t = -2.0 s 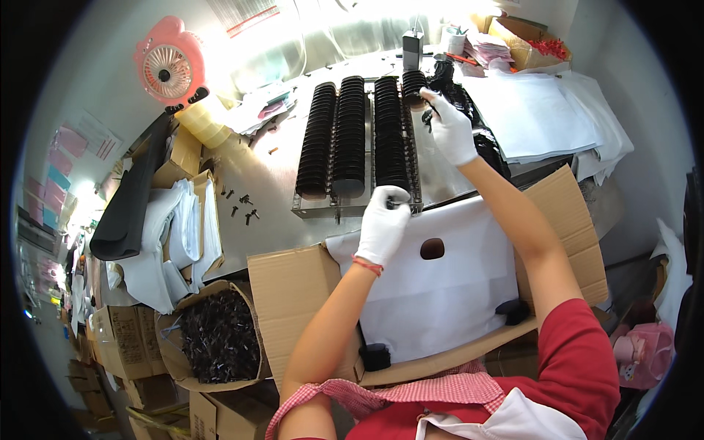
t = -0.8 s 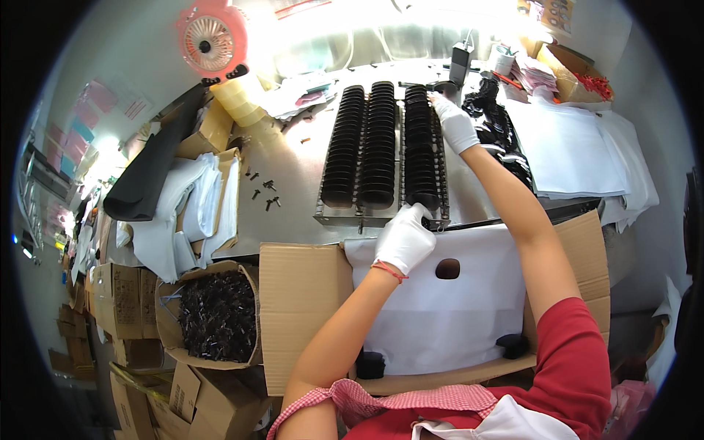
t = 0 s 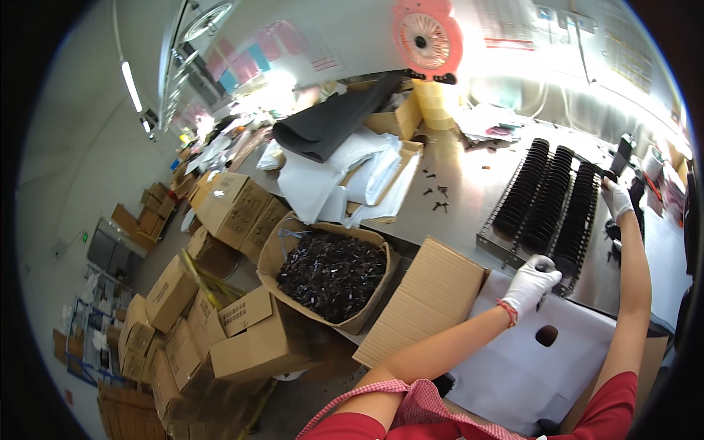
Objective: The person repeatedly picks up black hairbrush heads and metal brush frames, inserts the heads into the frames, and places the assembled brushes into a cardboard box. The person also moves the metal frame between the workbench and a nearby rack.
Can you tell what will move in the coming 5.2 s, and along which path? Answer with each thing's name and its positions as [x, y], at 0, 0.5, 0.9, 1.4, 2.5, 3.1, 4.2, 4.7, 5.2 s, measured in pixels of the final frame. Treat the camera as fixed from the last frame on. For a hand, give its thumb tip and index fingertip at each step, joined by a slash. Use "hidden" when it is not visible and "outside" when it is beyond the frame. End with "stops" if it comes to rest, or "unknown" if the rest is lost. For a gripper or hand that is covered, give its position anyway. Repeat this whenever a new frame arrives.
single brown lens: [546, 335] [546, 335] [544, 335] [543, 334] [548, 379] hidden hidden hidden hidden
stack of dark lenses: [544, 267] [542, 287] [571, 314] [543, 419] [543, 425] [546, 432] [548, 420] stops
stack of dark lenses: [549, 198] [549, 198] [549, 198] [549, 198] [549, 198] [549, 198] [549, 198] [542, 201] [524, 192]
left hand: [553, 273]/[548, 269] [552, 264]/[548, 260] [581, 306]/[585, 302] [533, 333]/[552, 320] [551, 371]/[553, 370] [558, 420]/[560, 408] [546, 330]/[543, 321] [496, 266]/[501, 250] [504, 254]/[501, 242]
right hand: [596, 177]/[596, 170] [608, 178]/[607, 163] [562, 333]/[578, 297] [547, 423]/[550, 409] [540, 423]/[555, 423] [563, 430]/[571, 423] [543, 253]/[560, 229] [520, 248]/[530, 216] [521, 261]/[513, 234]

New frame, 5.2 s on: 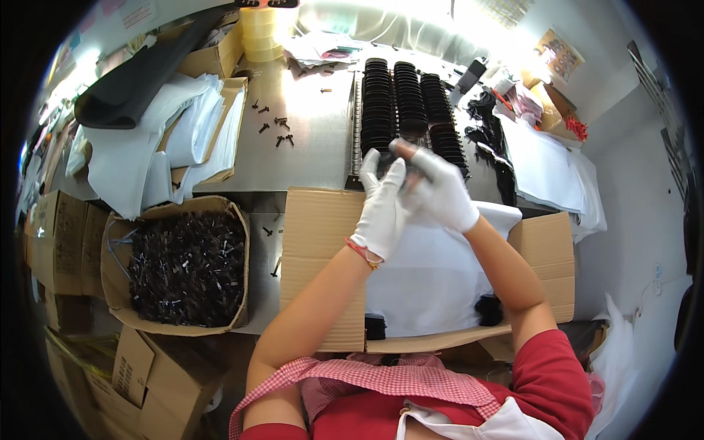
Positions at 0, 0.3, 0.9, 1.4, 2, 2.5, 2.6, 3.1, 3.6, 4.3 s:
stack of dark lenses: [409, 101] [417, 99] [411, 87] [422, 177] [417, 168] [413, 161] [420, 163] [428, 192] [429, 188] [487, 255]
left hand: [400, 168]/[385, 157] [427, 198]/[421, 182] [420, 192]/[424, 185] [429, 161]/[422, 157] [420, 192]/[421, 189] [424, 144]/[411, 141] [437, 166]/[429, 161] [417, 196]/[419, 192] [420, 193]/[423, 185] [471, 249]/[468, 244]
right hand: [418, 173]/[404, 146] [430, 121]/[437, 105] [410, 116]/[399, 97] [422, 116]/[420, 106] [401, 101]/[389, 79] [421, 121]/[413, 112] [420, 91]/[422, 83] [390, 83]/[386, 64] [405, 71]/[394, 58] [481, 265]/[479, 243]

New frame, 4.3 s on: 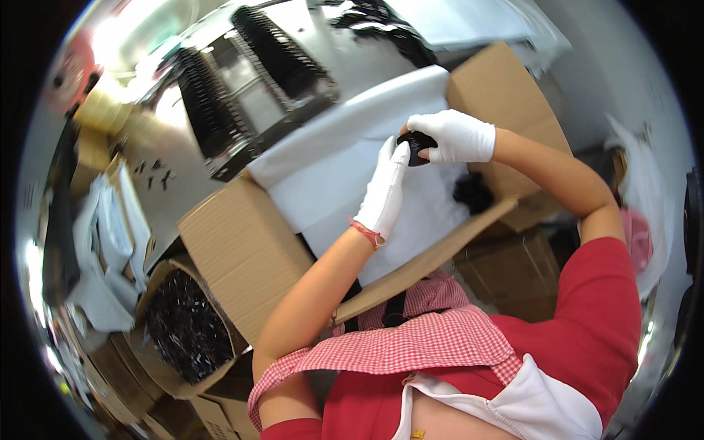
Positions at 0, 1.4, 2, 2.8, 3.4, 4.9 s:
stack of dark lenses: [416, 147] hidden hidden [465, 177] stops
stack of dark lenses: [202, 103] [202, 103] [187, 90] [196, 84] [234, 126] [258, 116]
left hand: [395, 149]/[396, 141] [287, 155]/[269, 132] [238, 139]/[230, 137] [214, 120]/[192, 103] [219, 124]/[219, 116] [235, 119]/[238, 115]
right hand: [424, 156]/[406, 133] [433, 192]/[422, 167] [265, 146]/[266, 136] [261, 140]/[253, 117] [237, 157]/[222, 100] [248, 138]/[242, 95]

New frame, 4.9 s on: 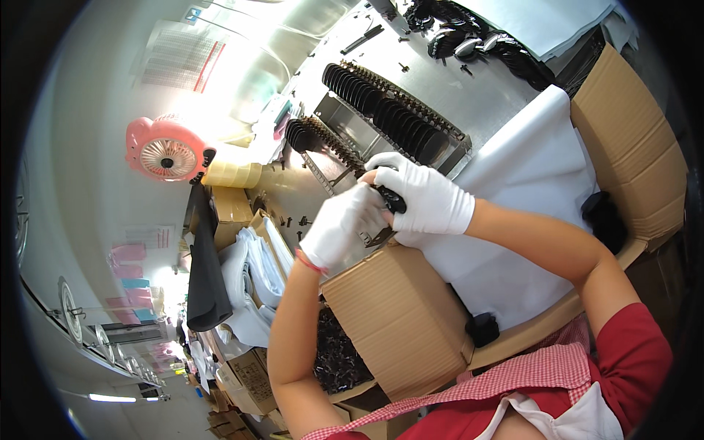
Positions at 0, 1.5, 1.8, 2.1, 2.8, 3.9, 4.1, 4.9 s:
stack of dark lenses: [388, 196] [468, 255] [491, 291] [487, 312] hidden [477, 322] stops
stack of dark lenses: [383, 110] [383, 110] [383, 110] [383, 110] [383, 110] [367, 94] [389, 156] [419, 158]
left hand: [367, 193]/[368, 184] [455, 231]/[436, 214] [499, 269]/[501, 246] [484, 317]/[490, 300] [490, 299]/[484, 290] [394, 143]/[381, 134] [399, 172]/[383, 162] [384, 123]/[371, 120]
right hand: [384, 216]/[366, 178] [456, 254]/[455, 230] [494, 308]/[480, 256] [516, 279]/[504, 257] [464, 328]/[467, 302] [424, 234]/[402, 197] [412, 199]/[409, 137] [420, 174]/[413, 140]

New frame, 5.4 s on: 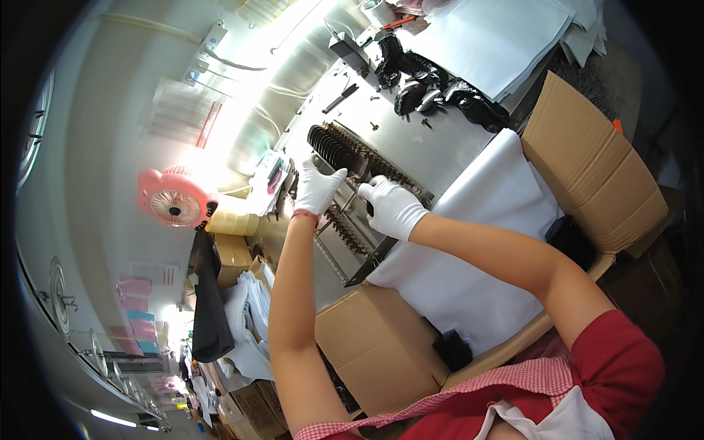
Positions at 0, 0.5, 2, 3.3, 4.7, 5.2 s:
metal lens rack: [352, 207] [352, 207] [352, 207] [348, 197] [279, 369] [308, 380]
stack of dark lenses: [371, 207] [374, 206] [368, 199] [446, 345] [439, 339] [439, 339]
left hand: [343, 172]/[320, 162] [339, 158]/[329, 155] [361, 194]/[356, 184] [463, 304]/[451, 307] [279, 385]/[246, 371] [304, 396]/[277, 380]
right hand: [369, 216]/[362, 195] [373, 217]/[365, 196] [365, 228]/[360, 183] [379, 232]/[383, 211] [286, 245]/[299, 252] [347, 138]/[346, 153]

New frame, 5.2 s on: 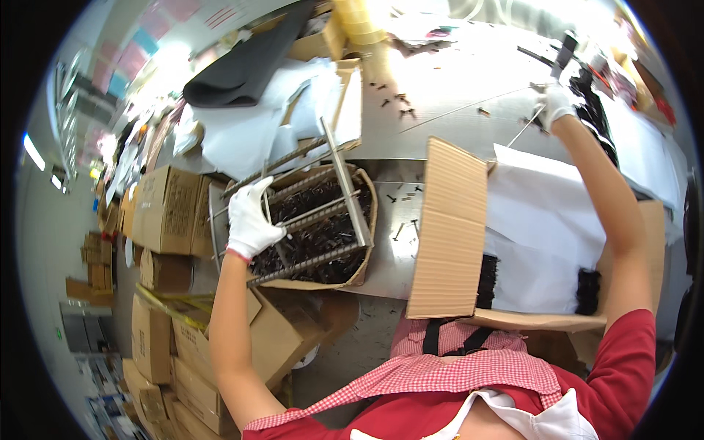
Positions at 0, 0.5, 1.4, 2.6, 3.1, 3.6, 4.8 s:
metal lens rack: [295, 209] [360, 135] [539, 436] hidden hidden hidden hidden
metal rack loaded with dark lenses: hidden hidden hidden outside outside [659, 346] [481, 71]
thin metal rods: [526, 125] [661, 250] hidden hidden hidden hidden hidden
left hand: [278, 223]/[269, 179] [333, 171]/[334, 95] [533, 434]/outside outside [523, 401]/[524, 409] unknown

